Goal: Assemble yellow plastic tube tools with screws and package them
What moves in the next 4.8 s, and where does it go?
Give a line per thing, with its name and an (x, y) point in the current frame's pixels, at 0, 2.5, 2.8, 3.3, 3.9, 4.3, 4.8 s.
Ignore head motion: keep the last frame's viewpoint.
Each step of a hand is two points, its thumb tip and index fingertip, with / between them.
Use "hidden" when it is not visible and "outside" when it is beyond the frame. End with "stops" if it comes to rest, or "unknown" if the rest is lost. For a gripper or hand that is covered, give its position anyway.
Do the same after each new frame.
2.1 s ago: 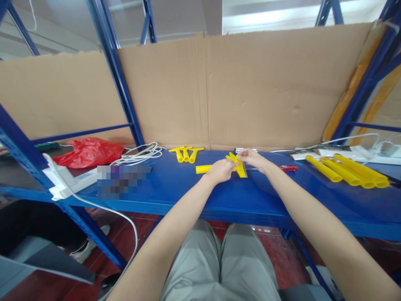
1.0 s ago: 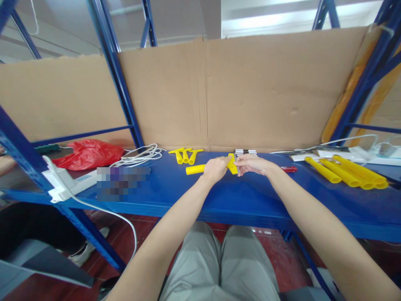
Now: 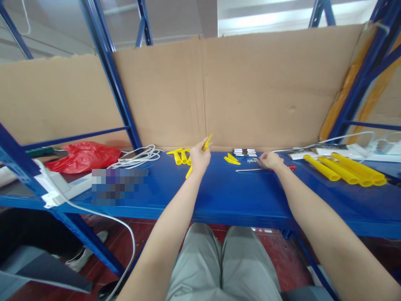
yellow plastic scraper with tube handle: (198, 157) hidden (216, 178) stops
right hand: (261, 160)/(259, 161) (230, 166)/(234, 168) (230, 165)/(234, 169) (231, 167)/(235, 169) (231, 164)/(233, 166) (228, 160)/(230, 160) (229, 160)/(231, 161)

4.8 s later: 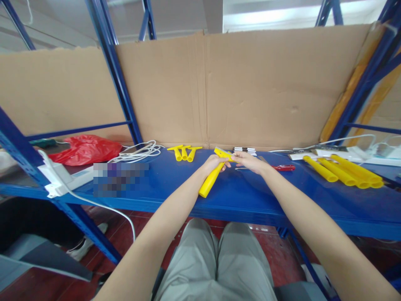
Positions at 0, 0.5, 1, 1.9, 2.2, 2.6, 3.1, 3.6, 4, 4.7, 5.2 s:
red-handled screwdriver: (274, 168) (274, 168) (274, 168) (274, 168) (274, 168) (274, 168) (266, 171) (261, 166) (256, 154) (252, 160) (251, 160)
left hand: (230, 158)/(229, 165) (229, 155)/(227, 161) (231, 156)/(227, 162) (223, 158)/(222, 161) (222, 159)/(220, 160) (222, 159)/(219, 159) (221, 159)/(219, 159) (218, 160)/(217, 159) (218, 160)/(217, 160) (221, 161)/(220, 161) (220, 161)/(220, 163)
right hand: (229, 158)/(231, 159) (229, 154)/(231, 156) (229, 155)/(231, 156) (231, 158)/(232, 154) (241, 149)/(239, 146) (276, 170)/(271, 171) (275, 172)/(272, 170) (275, 165)/(274, 165) (266, 156)/(263, 153) (265, 159)/(261, 158) (265, 160)/(261, 158)

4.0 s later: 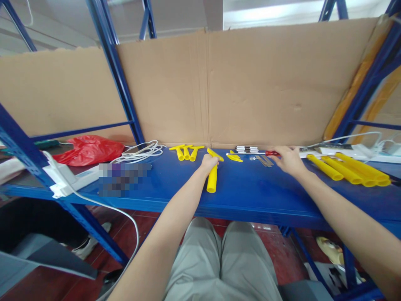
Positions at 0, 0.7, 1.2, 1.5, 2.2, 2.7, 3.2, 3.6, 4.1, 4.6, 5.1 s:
red-handled screwdriver: (262, 153) (258, 159) (258, 159) (258, 159) (257, 164) (256, 164) (256, 166) (256, 167) stops
right hand: (269, 154)/(266, 152) (268, 158)/(264, 157) (268, 158)/(264, 157) (268, 158)/(264, 157) (262, 166)/(261, 163) (261, 166)/(260, 163) (260, 167)/(262, 167) (260, 168)/(260, 166) stops

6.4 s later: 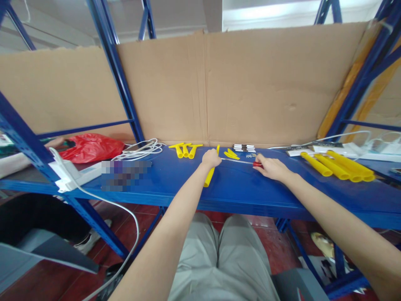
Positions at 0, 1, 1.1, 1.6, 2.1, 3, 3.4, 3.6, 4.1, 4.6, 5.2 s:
left hand: (217, 158)/(215, 155) (217, 158)/(215, 156) (218, 158)/(215, 155) (218, 158)/(216, 156) (217, 158)/(216, 156) (218, 158)/(215, 156) (216, 158)/(213, 156) (215, 159)/(213, 159) (215, 162)/(215, 163) stops

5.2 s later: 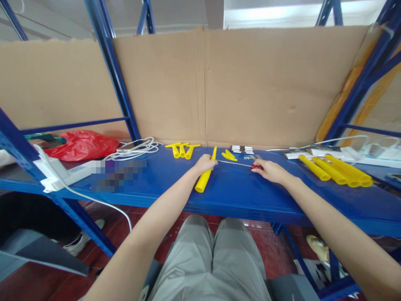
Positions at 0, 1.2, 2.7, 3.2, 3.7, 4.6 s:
yellow plastic scraper with tube handle: (207, 171) (196, 162) (207, 164) stops
thin metal scraper blade: hidden (252, 152) (228, 156) stops
left hand: (216, 164)/(215, 164) (204, 158)/(207, 146) (215, 162)/(224, 159) stops
right hand: (253, 168)/(253, 169) (251, 154)/(248, 157) unknown

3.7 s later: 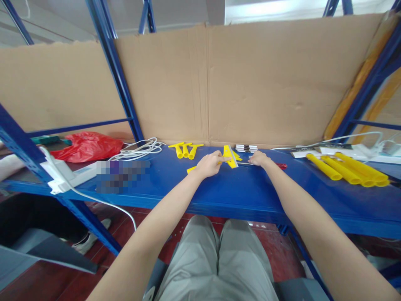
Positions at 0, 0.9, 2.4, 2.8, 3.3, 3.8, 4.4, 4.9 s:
yellow plastic scraper with tube handle: (211, 164) (210, 164) (209, 163) (209, 163) (208, 163) (207, 162) (207, 163) (204, 157)
thin metal scraper blade: (232, 156) (230, 157) (228, 156) (228, 156) (226, 155) (225, 153) (226, 154) (222, 142)
left hand: (219, 162)/(229, 158) (217, 163)/(228, 160) (215, 161)/(225, 158) (215, 162)/(226, 158) (214, 161)/(224, 155) (214, 160)/(222, 155) (216, 162)/(225, 156) (215, 153)/(222, 145)
right hand: (248, 161)/(250, 158) (236, 148)/(233, 150) (225, 158)/(229, 160) (226, 159)/(229, 160) (226, 157)/(228, 160) (223, 156)/(227, 154) (224, 157)/(225, 161) (259, 150)/(256, 152)

